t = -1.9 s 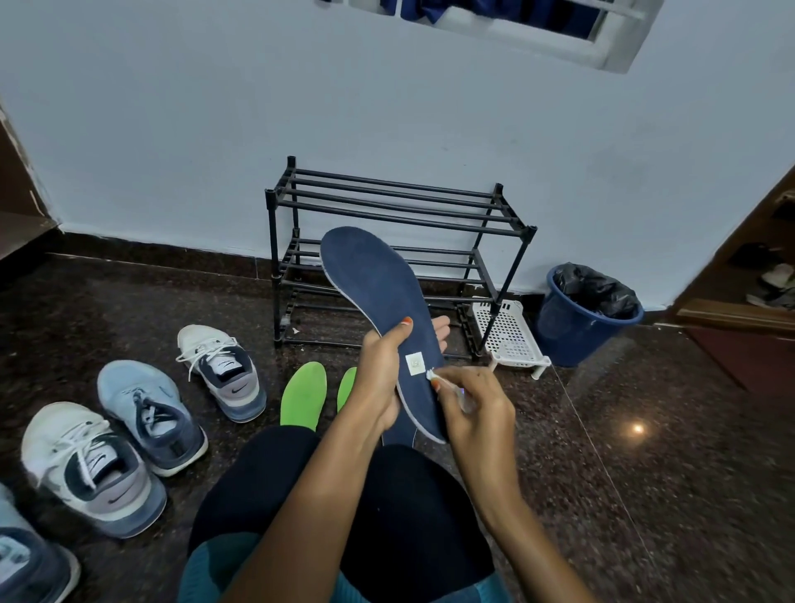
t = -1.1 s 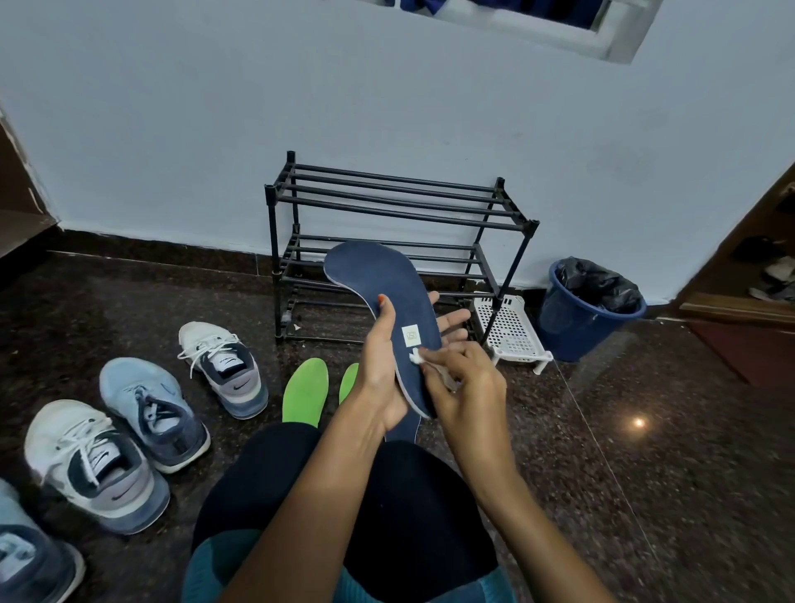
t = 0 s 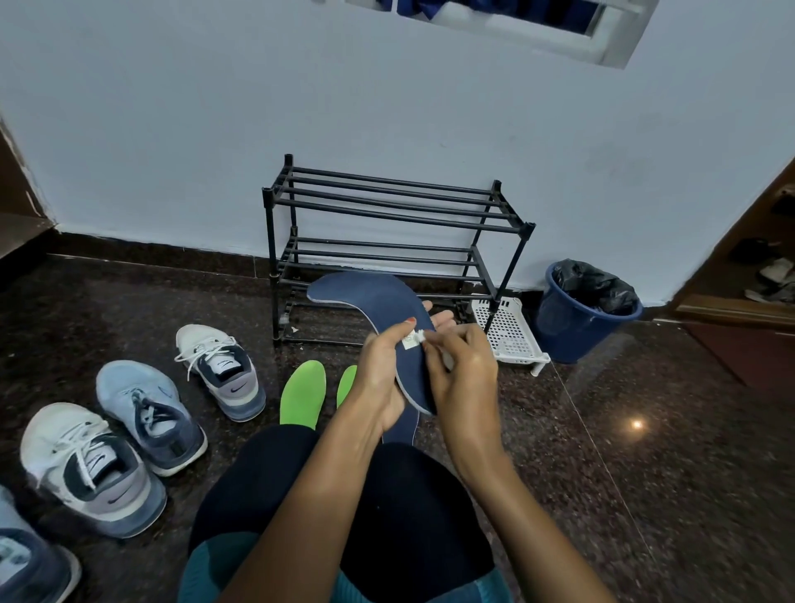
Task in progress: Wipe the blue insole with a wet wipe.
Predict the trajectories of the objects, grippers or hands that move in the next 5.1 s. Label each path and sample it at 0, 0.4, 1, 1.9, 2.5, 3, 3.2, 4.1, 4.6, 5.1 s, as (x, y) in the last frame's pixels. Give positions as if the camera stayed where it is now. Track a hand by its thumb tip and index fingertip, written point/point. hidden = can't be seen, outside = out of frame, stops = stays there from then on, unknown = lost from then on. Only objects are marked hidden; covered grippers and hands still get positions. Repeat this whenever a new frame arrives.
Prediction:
navy blue insole: (394, 313) (377, 310) (373, 307) (379, 308) (370, 302) (368, 303) (377, 305) stops
white wet wipe: (421, 337) (410, 354) (415, 361) (429, 357) (400, 381) (401, 383) (403, 371) (415, 382) (421, 375) (415, 372)
left hand: (415, 322)/(442, 311) (407, 319)/(433, 311) (402, 317)/(423, 305) (402, 315)/(421, 300) (396, 307)/(416, 289) stops
right hand: (430, 342)/(425, 333) (417, 358)/(407, 347) (422, 366)/(413, 353) (438, 358)/(429, 347) (408, 384)/(395, 373) (406, 384)/(398, 380) (412, 372)/(405, 366) (423, 384)/(418, 381) (429, 378)/(423, 374) (423, 376)/(415, 369)

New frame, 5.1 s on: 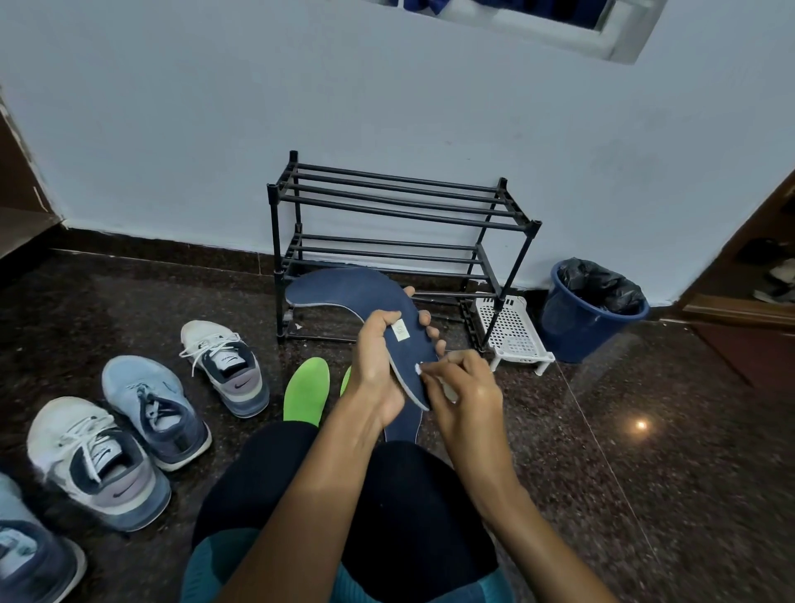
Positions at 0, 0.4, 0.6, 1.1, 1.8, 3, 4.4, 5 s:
navy blue insole: (383, 302) (377, 299) (393, 312) (407, 295) (416, 297) (402, 298) (413, 301) (416, 300)
white wet wipe: (420, 369) (420, 381) (438, 370) (423, 348) (451, 337) (414, 373) (408, 373) (405, 366)
left hand: (403, 310)/(423, 289) (401, 304)/(422, 298) (411, 295)/(441, 322) (399, 297)/(457, 311) (429, 323)/(444, 312) (410, 315)/(437, 303) (384, 290)/(459, 315) (380, 291)/(463, 310)
right hand: (428, 374)/(420, 367) (417, 381)/(407, 374) (428, 365)/(420, 357) (432, 353)/(426, 342) (447, 332)/(440, 323) (419, 381)/(410, 366) (422, 376)/(409, 369) (417, 368)/(404, 360)

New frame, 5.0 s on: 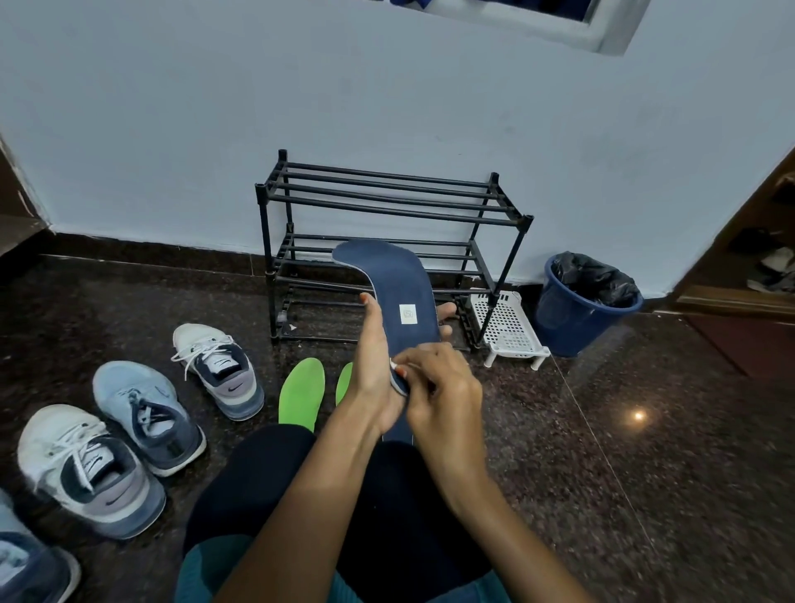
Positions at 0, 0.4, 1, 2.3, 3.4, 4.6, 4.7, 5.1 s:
navy blue insole: (405, 298) (408, 282) (411, 282) (407, 293) (404, 296) (393, 300) (399, 302) (388, 296)
white wet wipe: (395, 366) (385, 332) (390, 345) (403, 366) (414, 338) (410, 378) (420, 366) (400, 376)
left hand: (368, 291)/(452, 308) (386, 298)/(456, 310) (391, 295)/(460, 305) (384, 288)/(448, 294) (413, 306)/(431, 292) (399, 305)/(426, 297) (403, 307)/(431, 300) (394, 303)/(419, 297)
right hand: (407, 368)/(393, 360) (400, 335)/(384, 328) (405, 346)/(390, 337) (409, 373)/(398, 367) (422, 343)/(414, 337) (418, 383)/(405, 376) (431, 370)/(421, 362) (408, 383)/(396, 373)

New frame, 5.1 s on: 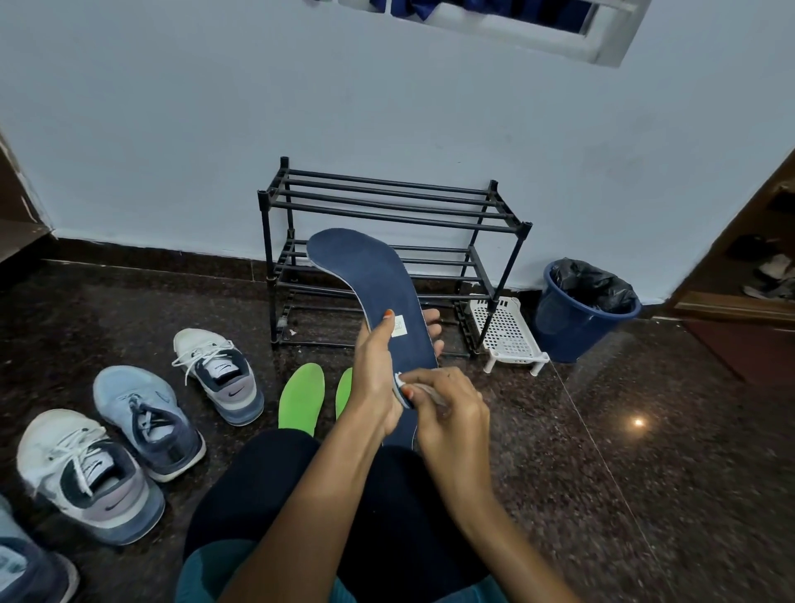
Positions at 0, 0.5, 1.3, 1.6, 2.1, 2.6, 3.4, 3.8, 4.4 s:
navy blue insole: (389, 302) (414, 302) (417, 304) (422, 299) (451, 297) (485, 305) (458, 439) (447, 460) (444, 448)
white wet wipe: (401, 380) (426, 331) (443, 359) (465, 332) (485, 353) (522, 353) (474, 469) (459, 488) (468, 469)
left hand: (395, 309)/(419, 303) (421, 319)/(435, 308) (420, 316)/(440, 303) (434, 318)/(450, 305) (462, 325)/(479, 312) (481, 306)/(494, 286) (453, 442)/(440, 400) (439, 465)/(429, 424) (446, 447)/(432, 409)
right hand: (409, 388)/(397, 378) (443, 333)/(434, 326) (435, 355)/(426, 346) (453, 321)/(448, 313) (469, 340)/(463, 334) (503, 347)/(509, 338) (465, 468)/(466, 463) (454, 487)/(453, 485) (457, 465)/(457, 465)

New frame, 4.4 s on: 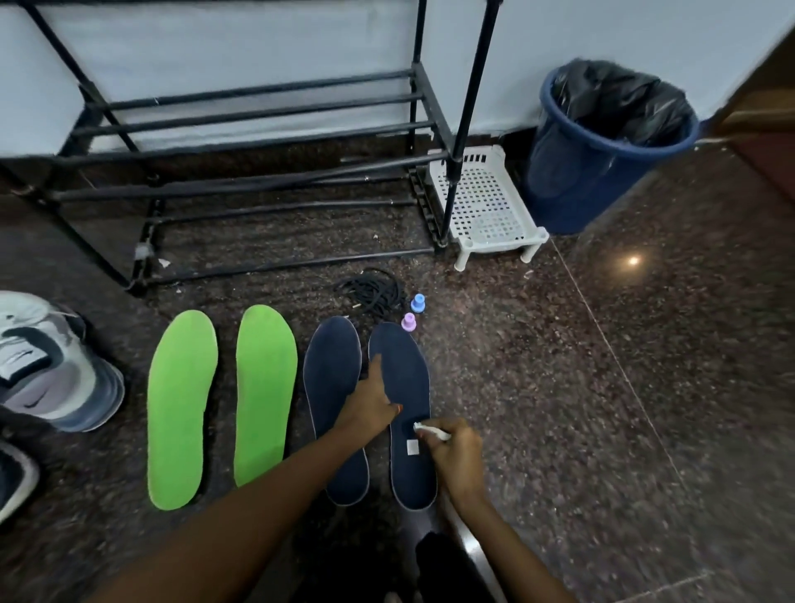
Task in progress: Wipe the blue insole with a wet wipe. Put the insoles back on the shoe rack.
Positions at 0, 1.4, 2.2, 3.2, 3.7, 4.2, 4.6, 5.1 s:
green insole: (179, 405) (179, 405) (179, 405) (179, 405) (179, 405) (179, 405) (168, 406) (112, 372)
green insole: (263, 393) (263, 393) (263, 393) (263, 393) (263, 393) (263, 393) (262, 395) (233, 360)
white wet wipe: (432, 431) (703, 53) hidden hidden hidden hidden hidden hidden
left hand: (399, 404)/(377, 349) (604, 97)/(601, 100) (620, 94)/(619, 74) (280, 163)/(266, 47) (148, 376)/(143, 324) (194, 428)/(180, 386) (182, 444)/(182, 417) (136, 413)/(129, 381)
right hand: (417, 429)/(416, 428) (709, 40)/(708, 43) (658, 111)/(660, 104) (385, 234)/(391, 178) (261, 379)/(269, 349) (276, 420)/(290, 409) (277, 423)/(281, 409) (244, 390)/(254, 369)

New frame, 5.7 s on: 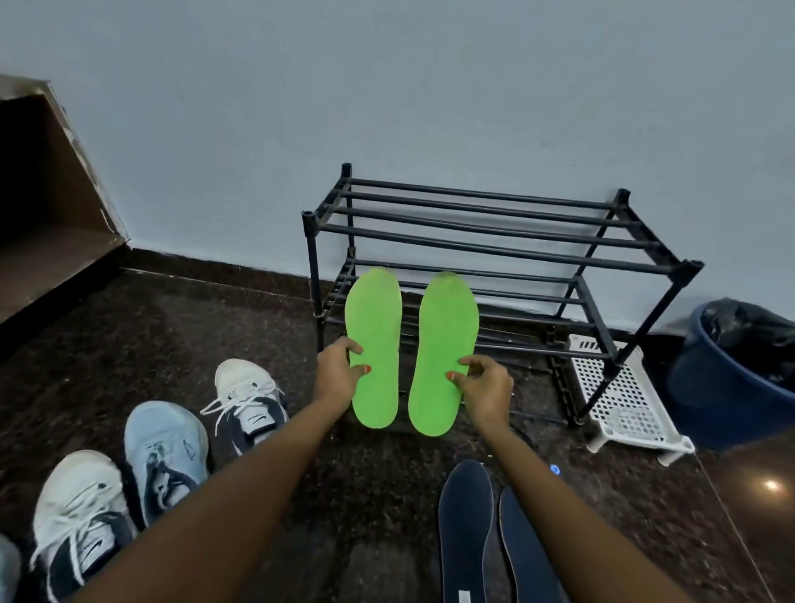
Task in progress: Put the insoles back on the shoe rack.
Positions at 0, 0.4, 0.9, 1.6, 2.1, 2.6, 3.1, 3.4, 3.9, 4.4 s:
navy blue insole: (530, 559) (530, 559) (530, 559) (530, 559) (530, 559) (530, 559) (532, 586) (532, 588) (545, 530) (575, 382)
navy blue insole: (465, 541) (465, 541) (465, 541) (465, 541) (465, 541) (465, 541) (462, 559) (465, 560) (488, 500) (493, 358)
green insole: (374, 346) (376, 295) stops
green insole: (442, 352) (438, 307) (431, 300) stops
left hand: (366, 369)/(359, 354) (367, 318)/(356, 305) (364, 307)/(354, 290) (372, 306)/(375, 291) (436, 415)/(445, 401) (455, 523)/(456, 493) (461, 560)/(431, 530) (455, 553)/(441, 536) (473, 489)/(472, 475) (483, 352)/(476, 337)
right hand: (449, 374)/(459, 363) (443, 322)/(449, 321) (441, 314)/(449, 306) (462, 321)/(468, 314) (500, 426)/(500, 417) (526, 564)/(528, 547) (528, 597)/outside (538, 598)/outside (555, 539)/(560, 536) (590, 384)/(597, 380)

